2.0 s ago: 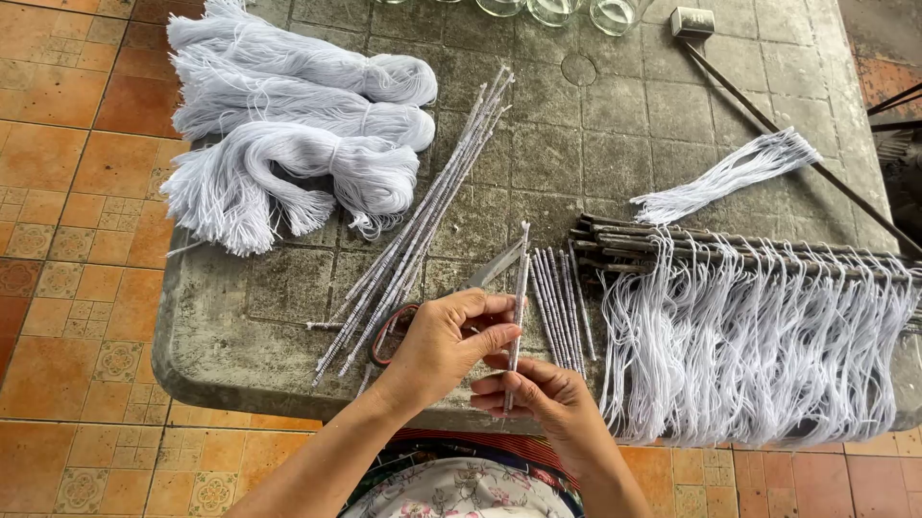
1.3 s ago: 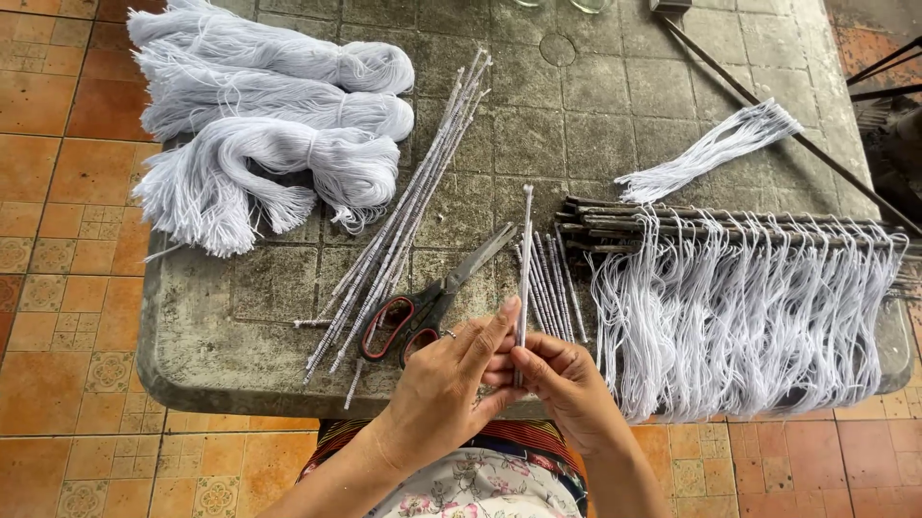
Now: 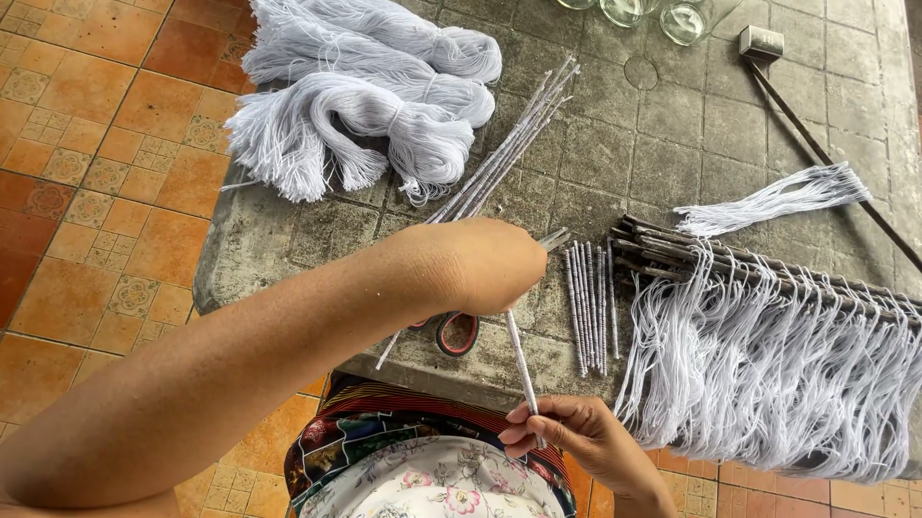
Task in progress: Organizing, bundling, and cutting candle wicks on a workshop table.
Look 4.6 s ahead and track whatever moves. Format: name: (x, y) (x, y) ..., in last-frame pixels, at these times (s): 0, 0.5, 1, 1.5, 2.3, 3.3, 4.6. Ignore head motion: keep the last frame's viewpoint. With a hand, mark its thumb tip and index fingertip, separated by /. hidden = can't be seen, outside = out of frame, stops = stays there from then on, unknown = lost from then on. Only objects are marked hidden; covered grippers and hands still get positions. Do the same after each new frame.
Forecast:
red and black scissors: (468, 314) (468, 314) (477, 283) (488, 305) (462, 329) (463, 346) (479, 346)
short white waxed wick: (521, 360) (567, 330) (610, 291) (566, 301) (574, 292) (566, 306) (564, 315)
short white waxed wick: (520, 355) (566, 322) (609, 280) (562, 297) (567, 295) (559, 311) (561, 317)
left hand: (492, 296)/(480, 300) (508, 288)/(505, 214) (463, 332)/(473, 305) (469, 367)/(474, 358) (462, 360)/(461, 377) (453, 381)/(481, 391) (465, 391)/(501, 385)
right hand: (535, 422)/(514, 421) (557, 377)/(541, 360) (602, 341)/(608, 309) (582, 351)/(586, 323) (620, 326)/(609, 310) (610, 336)/(594, 315) (601, 349)/(584, 322)

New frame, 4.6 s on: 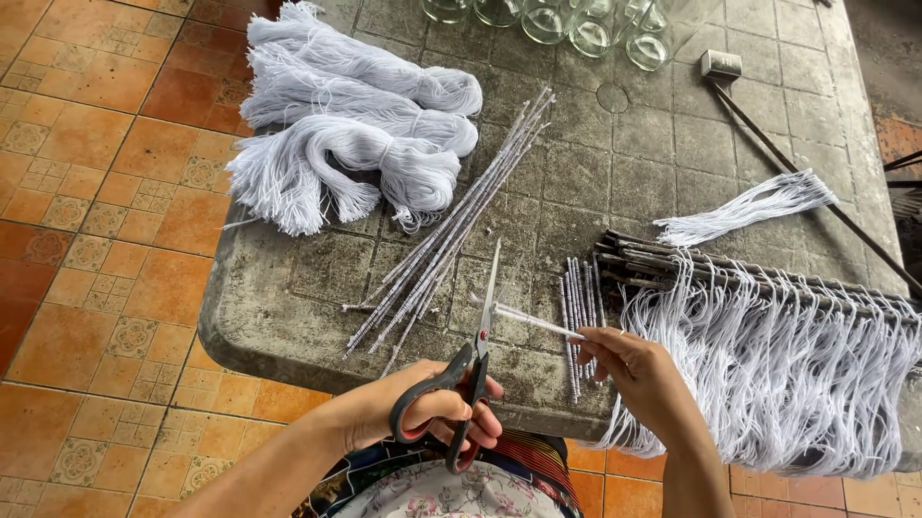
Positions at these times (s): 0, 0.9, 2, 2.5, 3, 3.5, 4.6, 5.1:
red and black scissors: (473, 363) (457, 317) stops
short white waxed wick: (555, 328) (573, 339) (534, 344) (528, 345) (525, 346) (556, 309) (561, 326) (648, 334)
short white waxed wick: (552, 329) (568, 339) (531, 344) (526, 345) (523, 346) (558, 307) (563, 324) (577, 300)
left hand: (461, 407)/(496, 400) (442, 360)/(427, 324) (523, 298)/(530, 282) (509, 276)/(524, 298) (520, 283)/(536, 284) (553, 410)/(547, 294) (551, 367)/(542, 291) (545, 325)/(534, 274)
right hand: (593, 359)/(574, 333) (585, 384)/(560, 385) (536, 389)/(523, 372) (530, 393)/(518, 377) (521, 387)/(503, 383) (546, 357)/(524, 346) (550, 383)/(530, 379) (642, 367)/(617, 368)

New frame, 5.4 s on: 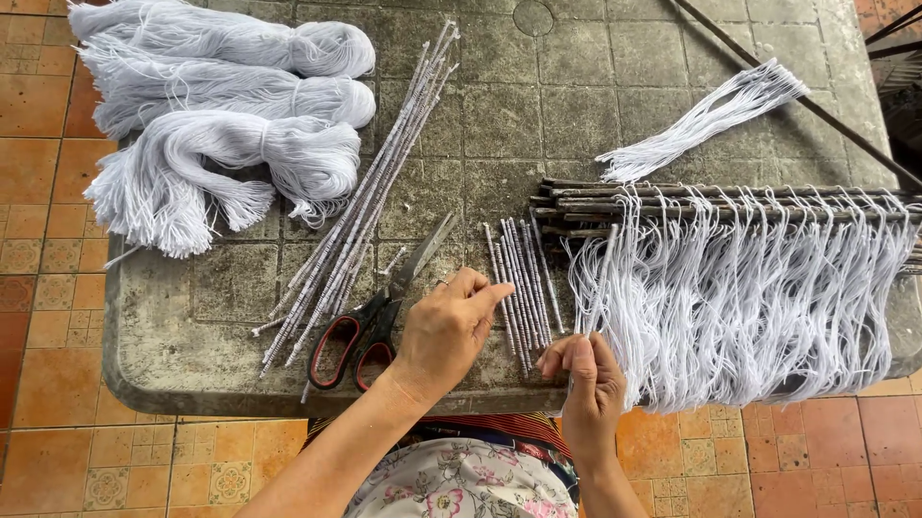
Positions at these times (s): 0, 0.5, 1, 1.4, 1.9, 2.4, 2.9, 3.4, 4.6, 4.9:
short white waxed wick: (599, 295) (581, 291) (575, 295) (567, 291) (492, 295) (483, 296) (486, 294) (515, 271) (431, 306) (455, 304)
long white waxed wick: hidden hidden hidden hidden hidden hidden hidden (369, 206) (414, 155) (444, 167)
left hand: (488, 303)/(504, 287) (495, 305)/(515, 290) (495, 307)/(528, 279) (504, 322)/(529, 270) (397, 302)/(397, 282) (306, 286)/(310, 259) (420, 238)/(425, 249) (321, 254)/(323, 230) (421, 244)/(424, 235) (449, 252)/(450, 238)
right hand: (581, 346)/(570, 371) (571, 340)/(552, 362) (568, 342)/(560, 371) (567, 343)/(549, 365) (483, 347)/(464, 360) (478, 350)/(464, 370) (481, 344)/(456, 344) (492, 324)/(473, 317) (440, 351)/(416, 334) (462, 355)/(443, 307)

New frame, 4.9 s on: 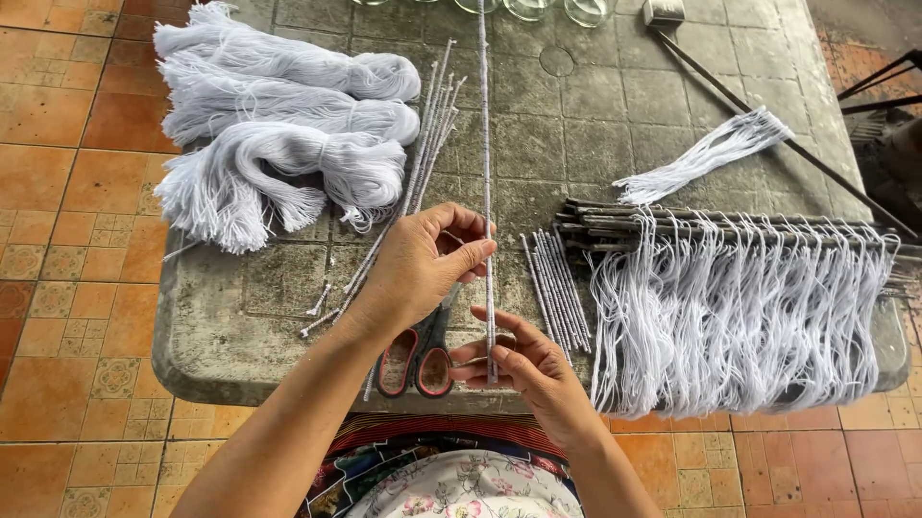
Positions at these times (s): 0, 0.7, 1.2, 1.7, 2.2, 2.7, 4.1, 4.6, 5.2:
red and black scissors: (435, 325) (435, 325) (435, 325) (435, 325) (435, 325) (435, 325) (421, 366) (482, 357) (490, 331)
short white waxed wick: (491, 302) (512, 303) (517, 301) (489, 360) (493, 371) (494, 379) (547, 319) (546, 330) (544, 338)
long white waxed wick: (487, 180) (514, 197) (525, 199) (435, 183) (422, 193) (422, 199) (411, 246) (401, 255) (401, 252)
left hand: (490, 253)/(491, 242) (519, 328)/(506, 215) (516, 391)/(503, 293) (443, 293)/(446, 299) (453, 313)/(453, 317) (459, 309)/(453, 317) (424, 412)/(434, 373) (470, 409)/(488, 432) (496, 383)/(497, 388)
right hand: (497, 348)/(476, 307) (507, 345)/(485, 334) (508, 353)/(490, 337) (502, 418)/(480, 415) (510, 424)/(485, 420) (513, 427)/(492, 431) (564, 356)/(535, 363) (563, 379)/(536, 387) (562, 384)/(538, 394)

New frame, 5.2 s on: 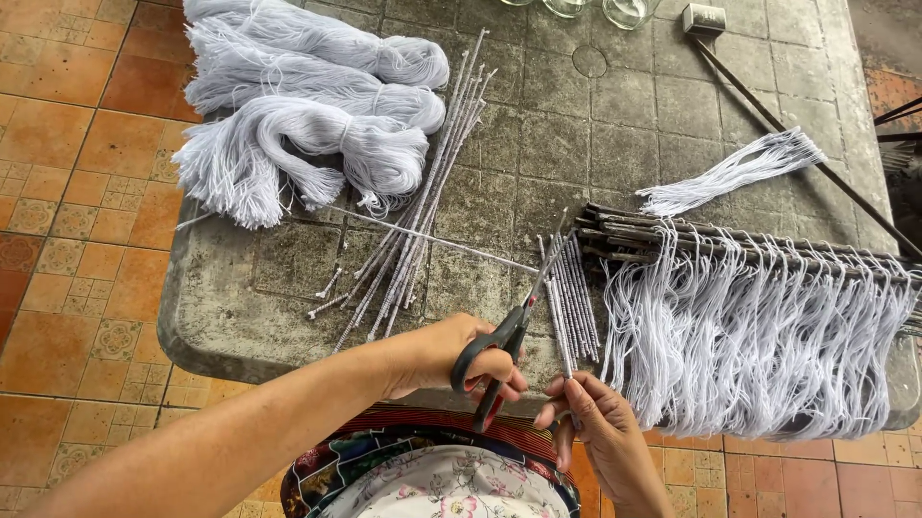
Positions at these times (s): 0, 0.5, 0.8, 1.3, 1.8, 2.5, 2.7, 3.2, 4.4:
red and black scissors: (513, 325) (474, 291) (464, 281) stops
short white waxed wick: (560, 338) (584, 350) (558, 356) (573, 316) (564, 318) (556, 333) (554, 333) (537, 338) (604, 331)
long white waxed wick: (429, 237) (392, 224) stops
short white waxed wick: hidden (581, 350) (555, 356) (569, 316) (561, 318) (553, 333) (551, 333) (535, 338) (534, 295)
left hand: (516, 378)/(514, 383) (486, 332)/(446, 301) (531, 323)/(544, 305) (556, 402)/(562, 296) (545, 405)/(562, 313) (541, 412)/(547, 327) (538, 414)/(545, 327) (544, 349)/(539, 299) (517, 292)/(530, 260)
right hand: (576, 385)/(550, 393) (586, 398)/(570, 411) (558, 401)/(540, 414) (559, 364)/(536, 359) (559, 355)/(533, 355) (546, 378)/(526, 377) (543, 378)/(521, 376) (536, 379)/(516, 386) (598, 352)/(578, 361)

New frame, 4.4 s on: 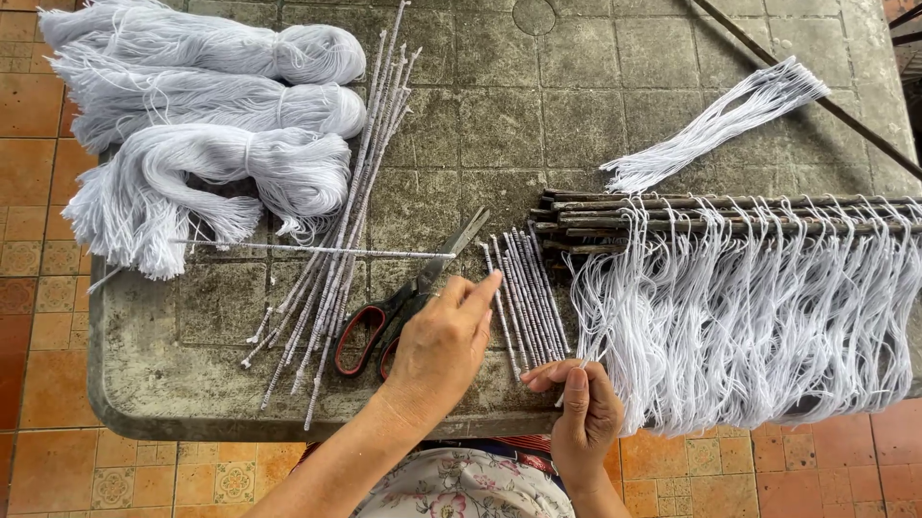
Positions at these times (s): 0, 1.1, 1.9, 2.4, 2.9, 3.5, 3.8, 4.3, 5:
short white waxed wick: (582, 345) (490, 357) (495, 363) (504, 365) (507, 364) (510, 363) (510, 352) (509, 340) (615, 307)
short white waxed wick: (501, 309) (485, 356) (493, 363) (501, 365) (504, 365) (507, 363) (506, 353) (501, 332) (506, 309)
left hand: (482, 308)/(493, 271) (478, 378)/(489, 344) (484, 383)/(493, 323) (496, 465)/(496, 364) (494, 460)/(500, 371) (492, 456)/(509, 382) (499, 445)/(513, 362) (505, 388)/(494, 341) (494, 338)/(509, 301)
right hand: (576, 371)/(555, 381) (493, 391)/(467, 380) (492, 401)/(464, 393) (504, 410)/(485, 415) (503, 412)/(483, 410) (503, 411)/(483, 409) (505, 396)/(480, 396) (508, 370)/(490, 382) (591, 358)/(577, 366)

